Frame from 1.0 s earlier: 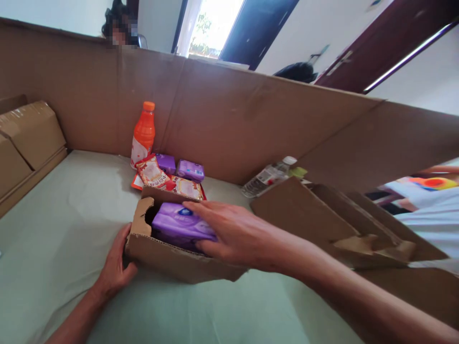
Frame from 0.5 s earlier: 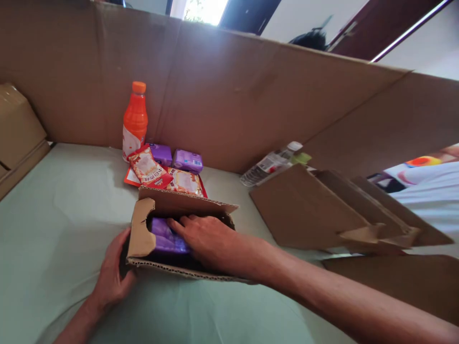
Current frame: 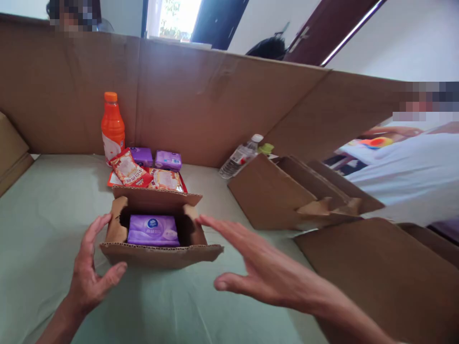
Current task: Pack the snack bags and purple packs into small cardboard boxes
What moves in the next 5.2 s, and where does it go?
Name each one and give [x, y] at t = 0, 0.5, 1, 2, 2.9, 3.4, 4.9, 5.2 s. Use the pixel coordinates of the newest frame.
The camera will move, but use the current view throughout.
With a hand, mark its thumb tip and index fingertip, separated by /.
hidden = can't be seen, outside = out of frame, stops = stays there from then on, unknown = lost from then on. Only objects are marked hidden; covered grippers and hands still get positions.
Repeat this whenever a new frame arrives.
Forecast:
small cardboard box with notched flaps: [156, 232] [155, 233] [152, 235] [52, 209] hidden hidden [20, 161] [20, 161]
cardboard box with clear tape: [276, 196] [276, 196] [276, 196] [276, 196] [276, 196] [278, 186] [158, 247] [160, 257]
left hand: [120, 258]/[98, 220] [116, 232]/[107, 208] [123, 232]/[126, 203] [27, 230]/[8, 213] unknown
right hand: [213, 276]/[200, 216] [193, 235]/[210, 192] [183, 253]/[173, 224] [104, 221]/[100, 209] [114, 242]/[107, 231] [255, 176]/[257, 160] [198, 220]/[183, 225] [153, 173]/[153, 179]

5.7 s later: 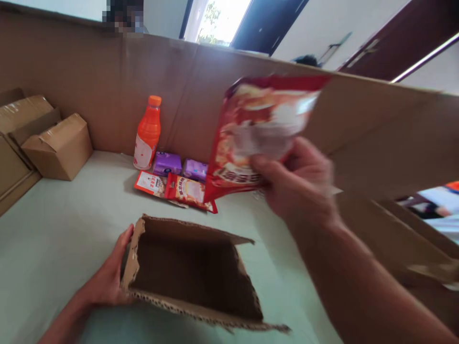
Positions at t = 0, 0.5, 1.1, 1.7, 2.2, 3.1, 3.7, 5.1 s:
cardboard box with clear tape: [190, 272] [195, 270] [195, 270] [213, 293] [195, 277] [75, 245] [11, 200] [29, 188]
small red snack bag: [260, 136] [171, 263] [180, 267] [180, 267] hidden hidden hidden hidden
left hand: [142, 300]/[131, 225] [146, 296]/[130, 223] [146, 298]/[134, 226] [137, 277]/[134, 247] [138, 268]/[148, 238] [44, 272]/[34, 247] outside outside/[185, 291]
right hand: [243, 160]/[257, 164] [195, 269]/[199, 282] [248, 279]/[236, 267] [247, 298]/[269, 258] [231, 298]/[218, 265] [169, 238]/[160, 222] [150, 251]/[145, 241] outside

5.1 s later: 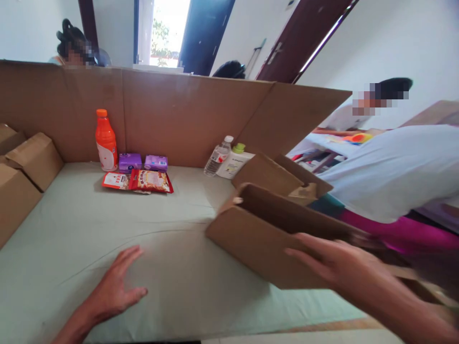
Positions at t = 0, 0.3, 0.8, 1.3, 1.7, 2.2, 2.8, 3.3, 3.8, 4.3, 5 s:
plain cardboard box: [287, 239] [150, 254] [149, 234] [135, 224] [136, 224] [138, 226] [139, 233] [139, 230] [134, 228] [134, 229] [137, 234]
red and yellow snack bag: [151, 181] [151, 181] [151, 181] [151, 181] [152, 186] [153, 190] [136, 208] [128, 232] [134, 230] [134, 230] hidden
left hand: [141, 291]/[144, 254] [116, 298]/[99, 231] [123, 270]/[110, 212] [105, 252]/[89, 207] [96, 257]/[92, 213] [103, 257]/[94, 211] [108, 259]/[97, 210] [106, 257]/[101, 208] [99, 252]/[90, 224] [104, 246]/[103, 229] [107, 233]/[99, 209]
right hand: [286, 243]/[285, 245] [176, 269]/[176, 291] [168, 254]/[171, 265] [172, 185]/[168, 186] [154, 185]/[156, 177] [154, 191]/[159, 195] [149, 209]/[151, 217] [146, 223]/[139, 228] [186, 244]/[181, 223] [177, 244]/[174, 247] [165, 230]/[157, 203]

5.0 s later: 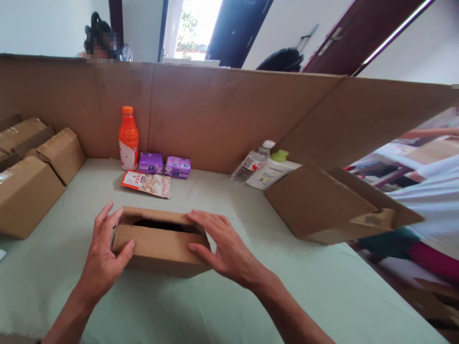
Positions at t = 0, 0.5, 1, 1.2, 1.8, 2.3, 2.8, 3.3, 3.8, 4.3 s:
plain cardboard box: [162, 243] [161, 242] [92, 215] [84, 189] [82, 161] stops
cardboard box with printed flap: [334, 204] [334, 204] [334, 204] [334, 204] [334, 204] [334, 204] [303, 191] [160, 245] [172, 246] [160, 253]
left hand: [128, 236]/[122, 209] [130, 252]/[133, 225] [81, 241]/[69, 226] [80, 201]/[67, 191] [93, 189]/[74, 179] [120, 229]/[116, 218] [140, 242]/[135, 226] [126, 290]/[111, 219] [133, 270]/[121, 212] [114, 278]/[111, 221]
right hand: [191, 241]/[185, 210] [201, 261]/[192, 233] [118, 195]/[118, 182] [107, 215]/[110, 199] [111, 223]/[106, 215] [219, 192]/[217, 185] [319, 195]/[323, 193] [200, 274]/[199, 286] [235, 306]/[218, 266] [173, 188]/[174, 191]

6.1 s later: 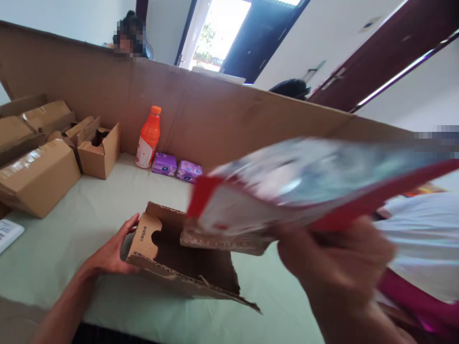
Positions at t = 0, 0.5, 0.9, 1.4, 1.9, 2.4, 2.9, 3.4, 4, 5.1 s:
cardboard box with printed flap: [185, 256] [185, 255] [185, 252] [186, 246] [182, 244] [189, 250] [190, 254] [131, 227] [68, 186] [67, 192]
white and orange snack bag: hidden [165, 239] [160, 250] [172, 250] [193, 241] [193, 241] hidden hidden hidden hidden
left hand: [142, 272]/[139, 213] [141, 274]/[138, 215] [143, 273]/[142, 218] [145, 266]/[143, 215] [146, 275]/[139, 220] [145, 244]/[140, 223] [146, 252]/[152, 228] [107, 245]/[99, 221] [66, 205]/[38, 194] [98, 256]/[98, 242]

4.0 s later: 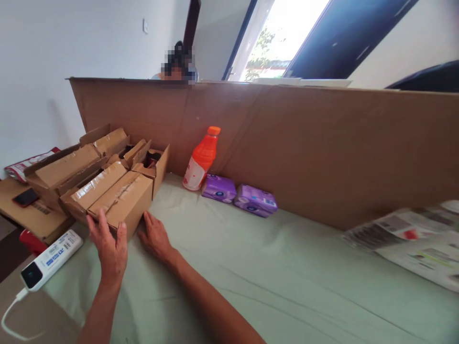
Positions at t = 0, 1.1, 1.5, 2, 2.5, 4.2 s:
cardboard box with printed flap: [123, 204] [123, 210] [123, 210] [123, 210] [123, 210] [119, 215]
left hand: [122, 224]/[100, 209] [145, 284]/[144, 267] [145, 283]/[144, 269] [150, 282]/[146, 268] [150, 276]/[146, 261] [103, 200]/[118, 191]
right hand: [141, 233]/[143, 213] outside outside outside outside [185, 285]/[174, 269]

